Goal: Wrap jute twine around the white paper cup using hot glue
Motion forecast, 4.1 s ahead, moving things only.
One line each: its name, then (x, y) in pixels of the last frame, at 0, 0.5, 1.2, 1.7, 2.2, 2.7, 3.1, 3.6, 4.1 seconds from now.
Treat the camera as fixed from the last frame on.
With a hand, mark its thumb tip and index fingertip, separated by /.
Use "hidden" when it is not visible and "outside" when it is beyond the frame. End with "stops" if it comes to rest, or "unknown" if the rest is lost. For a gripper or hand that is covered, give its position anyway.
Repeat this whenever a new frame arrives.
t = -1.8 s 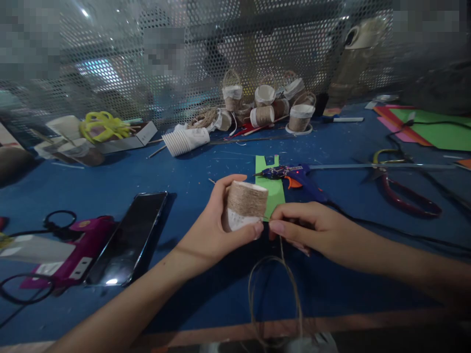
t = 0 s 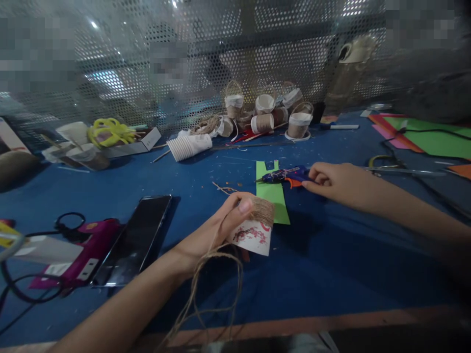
white paper cup partly wrapped in twine: (255, 225) (252, 224) (240, 210) (237, 205) (237, 206) stops
jute twine strand: (197, 277) (194, 277) (188, 265) (183, 264) (182, 263) (183, 266) (186, 267) stops
blue hot glue gun: (296, 176) (310, 145) (312, 166) (323, 200) (324, 203) (326, 207) (324, 208) stops
left hand: (258, 195)/(261, 208) (253, 194)/(258, 206) (234, 180)/(241, 182) (230, 175)/(251, 187) (230, 176)/(247, 190) (235, 180)/(245, 188) (234, 180)/(241, 188) stops
right hand: (301, 184)/(312, 186) (312, 154)/(320, 153) (292, 183)/(300, 198) (294, 208)/(305, 213) (299, 209)/(312, 216) (298, 210)/(311, 217) (298, 209)/(312, 219) (298, 212)/(312, 219) (296, 213)/(311, 220)

